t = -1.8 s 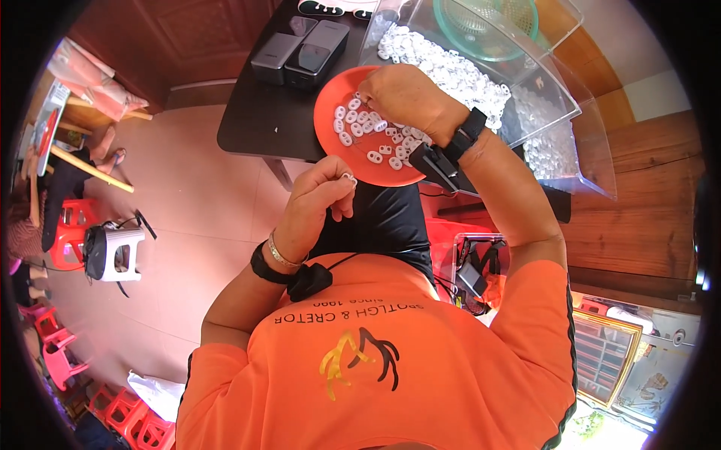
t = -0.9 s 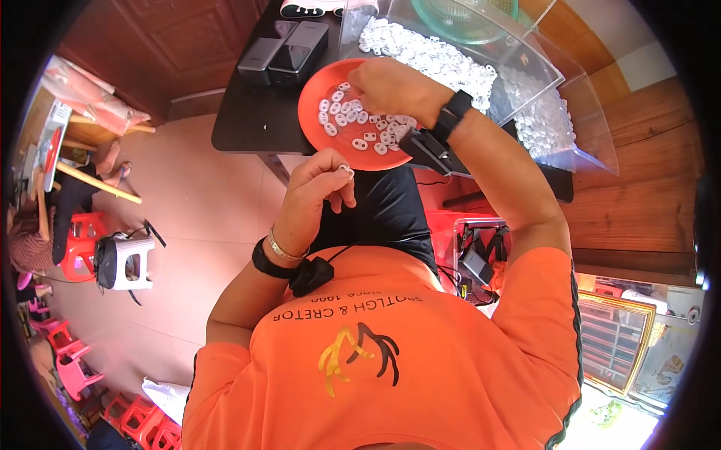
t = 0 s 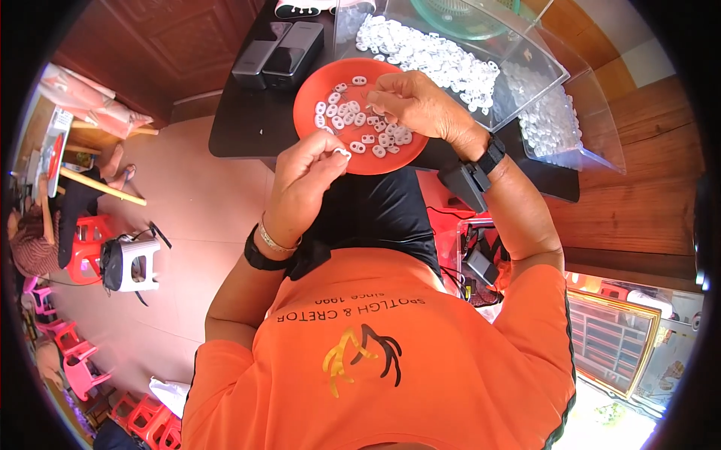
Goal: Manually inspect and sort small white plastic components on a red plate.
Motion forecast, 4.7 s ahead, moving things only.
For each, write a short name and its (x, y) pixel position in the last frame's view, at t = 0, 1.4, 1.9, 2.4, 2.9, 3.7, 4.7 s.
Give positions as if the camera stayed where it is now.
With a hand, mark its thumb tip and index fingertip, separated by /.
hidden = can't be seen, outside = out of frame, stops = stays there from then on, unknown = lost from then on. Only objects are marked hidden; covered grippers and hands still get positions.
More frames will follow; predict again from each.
white two-hole plastic piece: (341, 153) (361, 132) (367, 138) (353, 130) (347, 124) (358, 145) (354, 146)
left hand: (339, 154)/(342, 160) (357, 134)/(355, 136) (362, 139)/(361, 142) (344, 125)/(350, 137) (341, 120)/(345, 136) (355, 143)/(349, 153) (350, 146)/(345, 157)
right hand: (370, 99)/(378, 108) (377, 104)/(379, 124) (364, 118)/(366, 133) (366, 129)/(366, 132) (378, 109)/(378, 120) (371, 141)/(370, 139) (366, 137)/(365, 137)

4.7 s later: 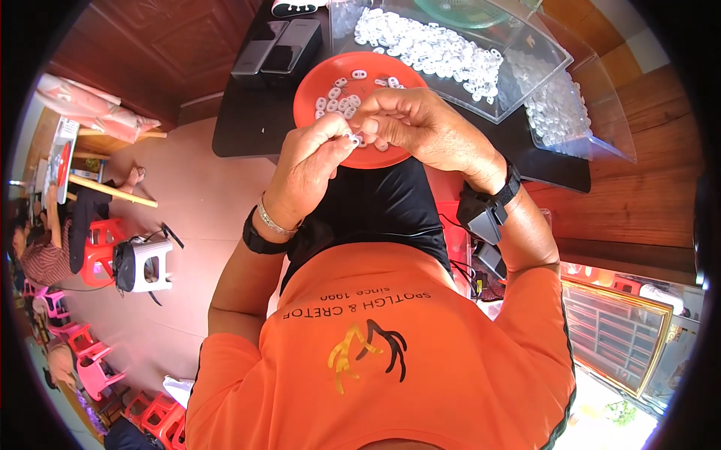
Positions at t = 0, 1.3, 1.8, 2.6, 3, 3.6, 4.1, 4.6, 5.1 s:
white two-hole plastic piece: (353, 139) (345, 172) (338, 165) (353, 156) (356, 165) (350, 163) (352, 164) stops
white oval plastic shell: (359, 74) (360, 75) (362, 93) (364, 140) (363, 140) (365, 144) (365, 145) (366, 146) (365, 152)
left hand: (349, 139)/(345, 151) (340, 175)/(343, 183) (334, 165)/(341, 173) (348, 154)/(357, 160) (350, 161)/(358, 168) (345, 164)/(344, 176) (351, 162)/(344, 180) stops
right hand: (364, 130)/(363, 130) (363, 76)/(362, 69) (365, 92)/(356, 87) (372, 140)/(364, 131) (371, 145)/(359, 125) (374, 144)/(367, 136) (374, 145)/(367, 137) (374, 147)/(367, 138) (373, 154)/(365, 146)

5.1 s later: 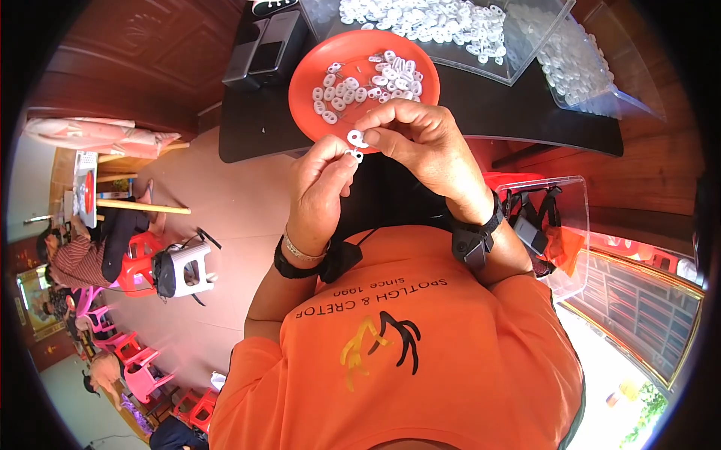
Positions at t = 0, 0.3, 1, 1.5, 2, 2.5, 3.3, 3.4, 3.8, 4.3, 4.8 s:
white two-hole plastic piece: (354, 155) (354, 153) (362, 159) (361, 161) (493, 90) (626, 44) hidden hidden hidden hidden hidden
white oval plastic shell: (357, 138) (353, 144) (361, 149) (361, 154) (492, 82) (625, 39) hidden hidden hidden hidden hidden
left hand: (351, 153)/(349, 171) (350, 153)/(350, 171) (343, 143)/(365, 147) (340, 148)/(350, 173) (337, 158)/(353, 179) (313, 155)/(337, 166) (318, 158)/(338, 172) (314, 160)/(333, 173) (312, 163)/(330, 175) (322, 162)/(337, 176) (343, 140)/(347, 147)
right hand: (369, 139)/(359, 132) (365, 151)/(355, 138) (358, 175)/(352, 142) (352, 182)/(355, 146) (350, 181)/(349, 163) (610, 41)/(620, 23) (384, 67)/(382, 65) (380, 75)/(378, 73) (376, 75)/(373, 72) (381, 83)/(384, 78) (356, 119)/(360, 121)

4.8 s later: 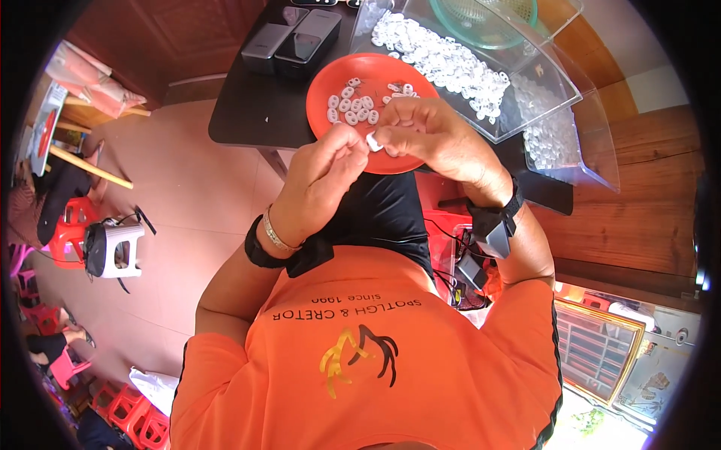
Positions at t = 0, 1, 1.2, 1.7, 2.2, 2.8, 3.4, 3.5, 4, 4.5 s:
white two-hole plastic piece: (373, 142) (328, 162) (332, 165) (331, 165) (354, 157) (358, 152) (360, 158) (358, 161) (326, 162) (328, 167)
small metal spring: hidden hidden hidden hidden hidden (366, 147) (348, 151) (345, 152) (331, 155) (332, 159)
left hand: (360, 153)/(355, 161) (326, 165)/(328, 173) (329, 167)/(331, 175) (329, 168)/(332, 175) (351, 160)/(352, 171) (355, 151)/(356, 164) (357, 158)/(351, 175) (356, 161)/(350, 178) (320, 161)/(325, 174) (322, 168)/(327, 179)
right hand: (379, 138)/(377, 140) (389, 105)/(386, 101) (385, 106)/(379, 100) (389, 84)/(387, 71) (425, 118)/(420, 114) (372, 139)/(368, 145) (364, 151)/(369, 154) (363, 155)/(368, 159) (400, 110)/(394, 103) (379, 117)/(377, 109)

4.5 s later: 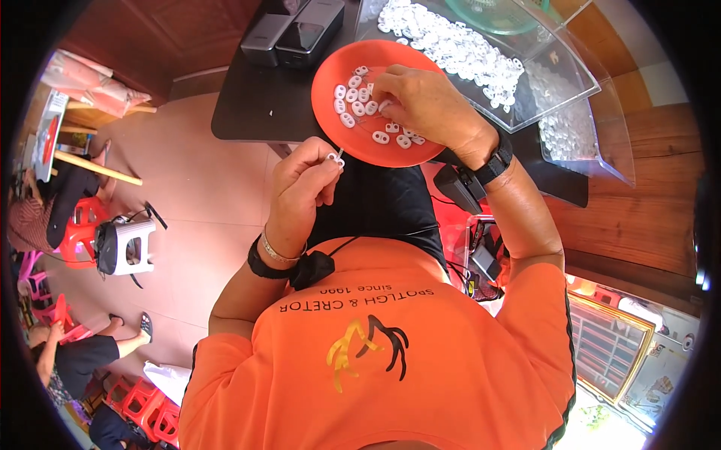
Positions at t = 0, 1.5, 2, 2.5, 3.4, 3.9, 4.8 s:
white two-hole plastic piece: (336, 160) (359, 159) (361, 153) (362, 161) (361, 157) (365, 167) (365, 173)
small metal spring: (340, 152) (360, 150) (365, 147) (368, 154) hidden hidden hidden
white oval plastic shell: (384, 106) (375, 144) (377, 137) (378, 140) (366, 146) (367, 156) (366, 165)
left hand: (330, 162)/(335, 172) (353, 157)/(362, 164) (357, 154)/(352, 171) (359, 160)/(353, 178) (353, 157)/(355, 170) (353, 154)/(360, 172) (349, 162)/(352, 184)
right hand: (389, 105)/(386, 97) (384, 148)/(385, 140) (389, 141)/(385, 130) (389, 141)/(385, 132) (372, 167)/(371, 147) (372, 180)/(372, 155) (360, 188)/(367, 160)

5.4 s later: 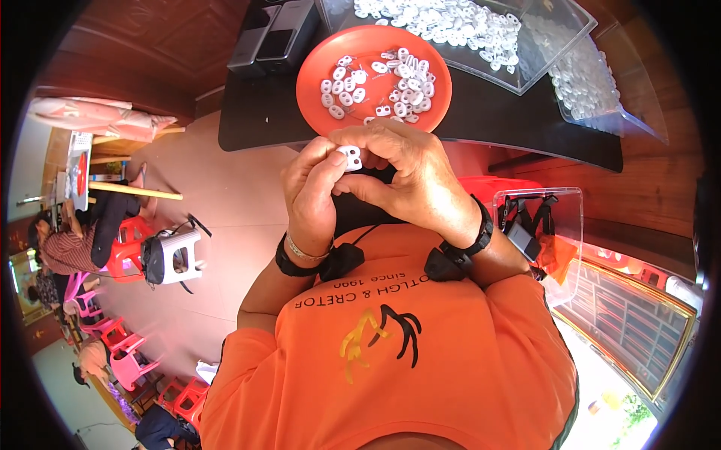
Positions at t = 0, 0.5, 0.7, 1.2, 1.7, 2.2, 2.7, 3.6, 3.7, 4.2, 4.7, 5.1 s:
white oval plastic shell: (349, 153) (353, 156) (354, 160) (363, 166) hidden hidden hidden hidden hidden hidden hidden hidden
left hand: (336, 153)/(349, 162) (334, 153)/(344, 170) (335, 157)/(341, 175) (341, 169)/(341, 189) (319, 163)/(341, 172) (330, 162)/(348, 178) (319, 161)/(336, 175) (325, 159)/(339, 174) (326, 159)/(340, 173) (322, 149)/(334, 159) (324, 139)/(335, 148) (324, 147)/(334, 156)
right hand: (346, 183)/(339, 140) (345, 183)/(345, 148) (343, 190)/(343, 151) (349, 194)/(349, 162) (513, 84)/(529, 58) (470, 28)/(463, 20) (433, 25)/(430, 22) (378, 73)/(369, 67) (381, 70)/(371, 64) (377, 68)/(376, 61) (378, 70)/(378, 62) (376, 77)/(373, 71)

